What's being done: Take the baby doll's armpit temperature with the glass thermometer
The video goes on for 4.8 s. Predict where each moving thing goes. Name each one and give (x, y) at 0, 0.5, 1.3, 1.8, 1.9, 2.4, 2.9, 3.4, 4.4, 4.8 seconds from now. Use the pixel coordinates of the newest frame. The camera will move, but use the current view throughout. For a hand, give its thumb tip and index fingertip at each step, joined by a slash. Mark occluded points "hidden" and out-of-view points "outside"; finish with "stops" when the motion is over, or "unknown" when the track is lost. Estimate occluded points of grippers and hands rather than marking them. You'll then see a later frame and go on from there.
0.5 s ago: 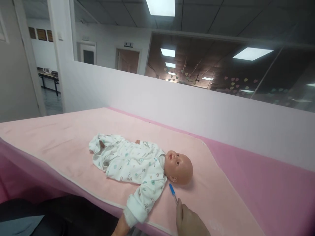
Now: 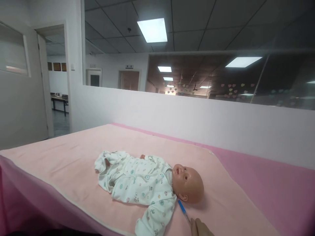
glass thermometer with blue end: (186, 214) (190, 220) (200, 235) stops
right hand: (171, 171)/(171, 176) (188, 211)/(193, 225) (168, 179)/(162, 175) (167, 178)/(162, 172) (166, 178)/(161, 172) (166, 176)/(163, 170) (167, 177)/(162, 171) (162, 178)/(160, 170) (156, 177)/(152, 176) (156, 177)/(153, 176)

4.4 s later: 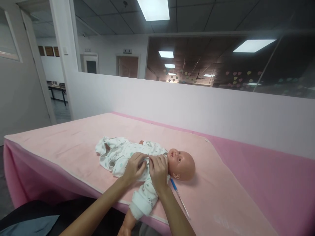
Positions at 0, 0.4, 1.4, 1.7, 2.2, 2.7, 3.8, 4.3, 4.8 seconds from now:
left hand: (145, 160)/(149, 157) (144, 159)/(150, 155) (132, 158)/(134, 157) (132, 155)/(134, 154) (133, 159)/(137, 156) (133, 159)/(136, 157) (133, 160)/(134, 160) (126, 152)/(129, 151) (156, 143)/(156, 148)
right hand: (151, 158)/(148, 158) (151, 158)/(149, 158) (153, 159)/(151, 158) (153, 158)/(151, 159) (154, 159)/(151, 160) (154, 158)/(151, 160) (153, 159)/(150, 161) (170, 187)/(169, 181) unknown

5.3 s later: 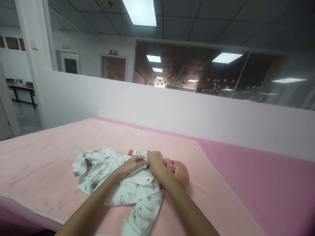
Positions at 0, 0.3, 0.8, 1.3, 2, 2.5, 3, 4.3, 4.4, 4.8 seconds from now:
white patterned baby onesie: (127, 182) (130, 181) (132, 184) (132, 184) (132, 184) (131, 182) stops
left hand: (145, 161)/(145, 163) (141, 149)/(144, 149) (144, 155)/(140, 156) (144, 155)/(140, 157) (144, 155)/(140, 158) (147, 159)/(148, 158) (146, 152)/(146, 156) (151, 169)/(153, 167) (149, 169)/(152, 169) (147, 173)/(152, 171)
right hand: (153, 158)/(150, 159) (155, 168)/(157, 173) (180, 158)/(174, 162) (182, 161)/(174, 163) (189, 159)/(184, 159) (178, 165)/(175, 163) (152, 167)/(150, 166) (156, 185)/(155, 189) (152, 176)/(147, 173) (150, 180)/(143, 172)

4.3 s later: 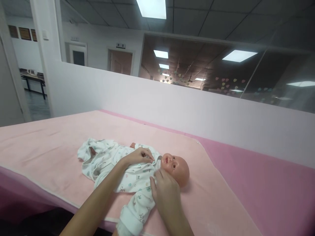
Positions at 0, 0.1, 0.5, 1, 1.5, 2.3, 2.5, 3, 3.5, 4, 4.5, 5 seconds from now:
left hand: (152, 161)/(155, 160) (150, 162)/(153, 162) (148, 165)/(152, 164) (150, 158)/(150, 157) (149, 159)/(150, 160) (149, 163)/(152, 161) (148, 161)/(151, 161) (146, 161)/(148, 160) (148, 161)/(151, 158) (140, 167)/(142, 162) (137, 167)/(141, 163) (137, 168)/(141, 165)
right hand: (156, 177)/(155, 180) (153, 168)/(148, 165) (150, 171)/(144, 164) (154, 168)/(147, 161) (153, 164)/(149, 159) (151, 163)/(147, 159) (153, 163)/(147, 158) (151, 164)/(145, 160) (150, 163)/(146, 157) (141, 165)/(138, 161) (143, 165)/(139, 164) (144, 167)/(142, 168)

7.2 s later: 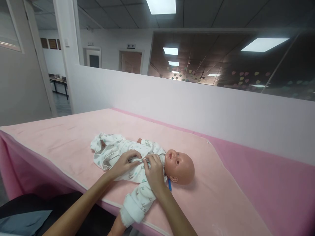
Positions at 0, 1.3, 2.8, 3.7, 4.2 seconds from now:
left hand: (140, 160)/(142, 159) (140, 157)/(141, 159) (129, 159)/(133, 157) (127, 158)/(131, 157) (126, 157)/(128, 158)
right hand: (146, 159)/(143, 160) (143, 161)/(143, 159) (133, 156)/(133, 159) stops

